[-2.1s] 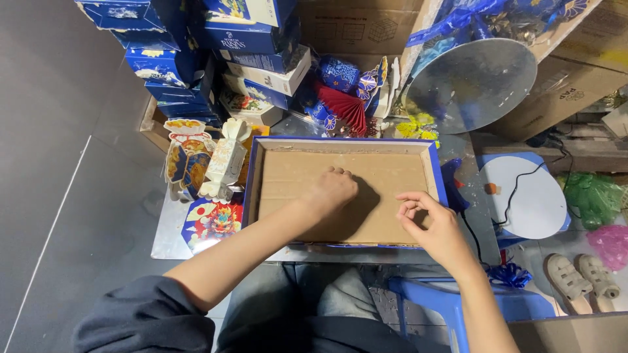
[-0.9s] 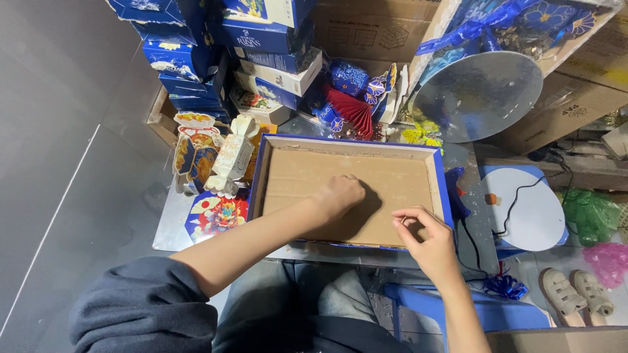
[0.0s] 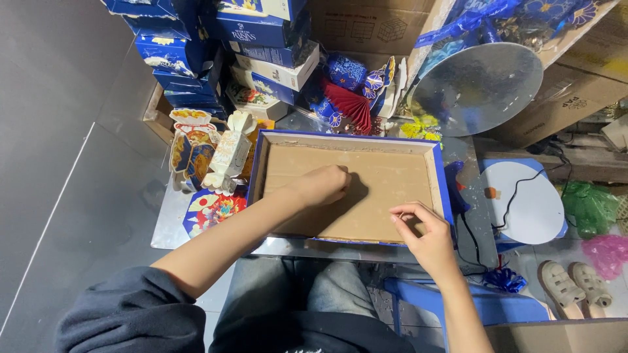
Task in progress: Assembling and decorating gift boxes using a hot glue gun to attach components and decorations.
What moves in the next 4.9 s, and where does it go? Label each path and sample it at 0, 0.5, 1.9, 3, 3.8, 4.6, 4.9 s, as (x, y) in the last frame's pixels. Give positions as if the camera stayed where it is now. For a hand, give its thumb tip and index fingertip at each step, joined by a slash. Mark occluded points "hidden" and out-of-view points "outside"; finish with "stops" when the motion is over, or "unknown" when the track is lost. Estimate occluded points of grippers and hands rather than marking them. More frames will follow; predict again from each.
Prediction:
blue peacock raisins box: (141, 6) (141, 6) (141, 6) (141, 6) (141, 6) outside outside
left hand: (341, 194)/(342, 190) (342, 201)/(350, 189) (345, 200)/(341, 198) (11, 259)/(5, 250) (114, 164)/(58, 153) outside outside/(73, 11)
right hand: (391, 218)/(389, 213) (391, 218)/(388, 213) (387, 229)/(382, 226) (373, 209)/(369, 204) (444, 195)/(440, 189) (475, 203)/(474, 195) (476, 201)/(476, 192)

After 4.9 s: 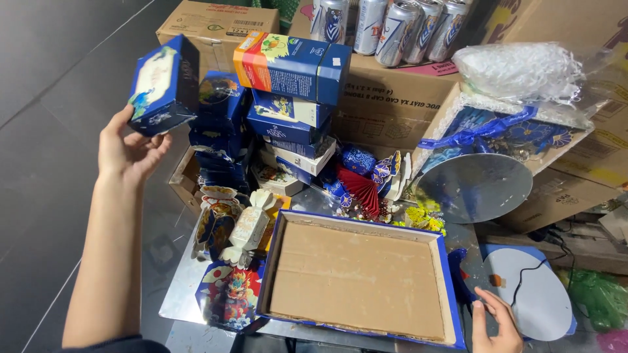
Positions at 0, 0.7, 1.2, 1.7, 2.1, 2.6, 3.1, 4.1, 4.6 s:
blue peacock raisins box: (164, 85) (296, 207) (297, 208) (310, 212) (325, 218) (338, 223) (370, 250) (349, 220) (350, 239)
left hand: (135, 111)/(150, 119) (306, 256)/(315, 228) (320, 270)/(312, 224) (289, 238)/(311, 224) (321, 256)/(336, 248) (339, 267)/(338, 283) (355, 284)/(349, 248) (320, 293)/(302, 259) (338, 271)/(317, 240)
right hand: (478, 300)/(478, 291) (358, 239)/(357, 235) (361, 254)/(361, 246) (424, 290)/(426, 283) (372, 255)/(383, 234) (389, 257)/(399, 244) (411, 275)/(434, 223) (353, 238)/(380, 248) (370, 262)/(379, 261)

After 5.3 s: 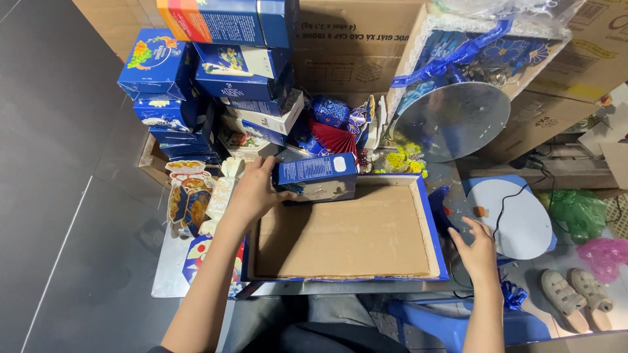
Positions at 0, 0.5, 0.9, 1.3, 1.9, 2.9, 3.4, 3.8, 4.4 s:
blue peacock raisins box: (316, 178) (319, 178) (320, 178) (325, 179) (330, 161) (308, 175) (309, 176) stops
blue hot glue gun: (441, 209) (441, 209) (443, 205) (551, 222) (591, 247) (559, 254) (558, 267) (559, 285) (528, 313)
left hand: (293, 200)/(279, 163) (299, 199)/(277, 144) (305, 196)/(283, 140) (314, 188)/(297, 138) (309, 175)/(301, 156) (295, 196)/(284, 171) stops
right hand: (452, 230)/(463, 218) (439, 230)/(450, 215) (443, 221)/(450, 210) (526, 228)/(522, 222) (578, 255)/(556, 244) (563, 257)/(536, 244) (559, 264)/(533, 253) (554, 275)/(534, 266) (526, 280)/(504, 263)

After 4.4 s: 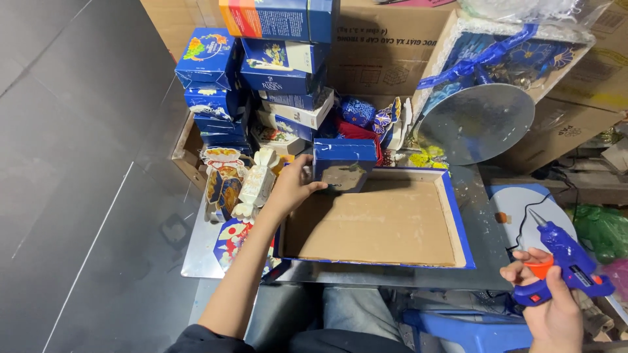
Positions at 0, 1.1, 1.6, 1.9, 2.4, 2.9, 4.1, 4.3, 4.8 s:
blue peacock raisins box: (343, 165) (381, 182) (389, 183) (348, 166) (370, 196) (376, 201) (368, 200) (370, 202) (375, 206)
blue hot glue gun: (566, 259) (519, 229) (403, 296) (504, 288) (459, 256) (470, 258) (464, 281) (464, 284) (471, 272)
left hand: (326, 185)/(317, 161) (376, 212)/(404, 199) (340, 193)/(374, 198) (326, 186)/(346, 179) (336, 203)/(373, 201) (342, 206)/(375, 200) (331, 206)/(362, 197) (334, 208)/(364, 198) (339, 208)/(372, 203)
right hand: (555, 267)/(532, 252) (460, 233)/(482, 233) (408, 269)/(416, 260) (463, 262)/(435, 238) (436, 269)/(420, 246) (458, 243)/(426, 248) (414, 296)/(435, 292) (413, 296)/(438, 294) (419, 284)/(439, 280)

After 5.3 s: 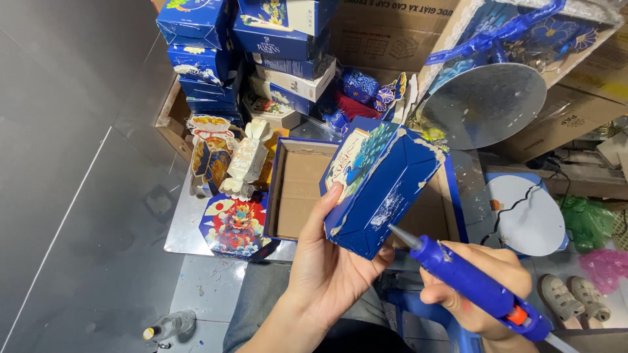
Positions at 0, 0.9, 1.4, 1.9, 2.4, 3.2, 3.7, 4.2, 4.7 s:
blue peacock raisins box: (380, 186) (380, 187) (373, 180) (361, 174) (361, 173) (361, 172) (361, 175) (361, 178) (355, 175)
blue hot glue gun: (475, 284) (458, 282) (457, 271) (459, 256) (453, 253) (456, 252) (459, 237) (450, 246) (448, 245)
left hand: (339, 187)/(379, 186) (342, 188)/(379, 185) (338, 189)/(372, 181) (319, 184)/(364, 172) (339, 190)/(359, 173) (339, 193)/(355, 173) (337, 189)/(357, 176) (333, 188)/(364, 178) (332, 188)/(356, 176)
right hand: (419, 295)/(426, 264) (410, 293)/(419, 287) (411, 285)/(418, 283) (411, 261)/(418, 276) (404, 252)/(411, 271) (407, 246)/(414, 271) (412, 235)/(411, 254) (403, 249)/(407, 266) (403, 246)/(401, 258)

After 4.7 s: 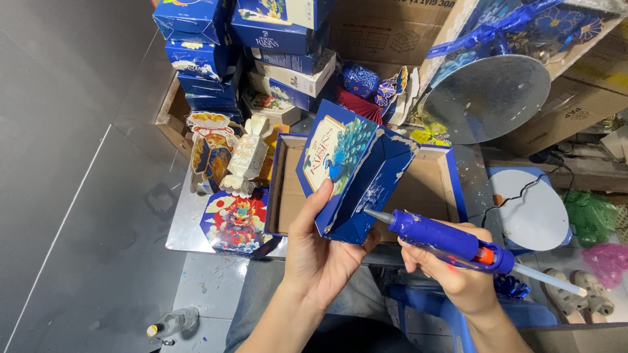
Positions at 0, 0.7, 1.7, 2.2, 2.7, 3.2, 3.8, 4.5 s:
blue hot glue gun: (448, 241) (449, 236) (452, 227) (452, 225) (454, 224) (439, 236) (439, 234) (434, 238)
right hand: (403, 242)/(401, 254) (404, 237)/(400, 247) (405, 226)/(406, 251) (406, 223)/(405, 246) (407, 221)/(408, 247) (396, 243)/(393, 256) (391, 236)/(394, 261) (389, 244)/(386, 258)

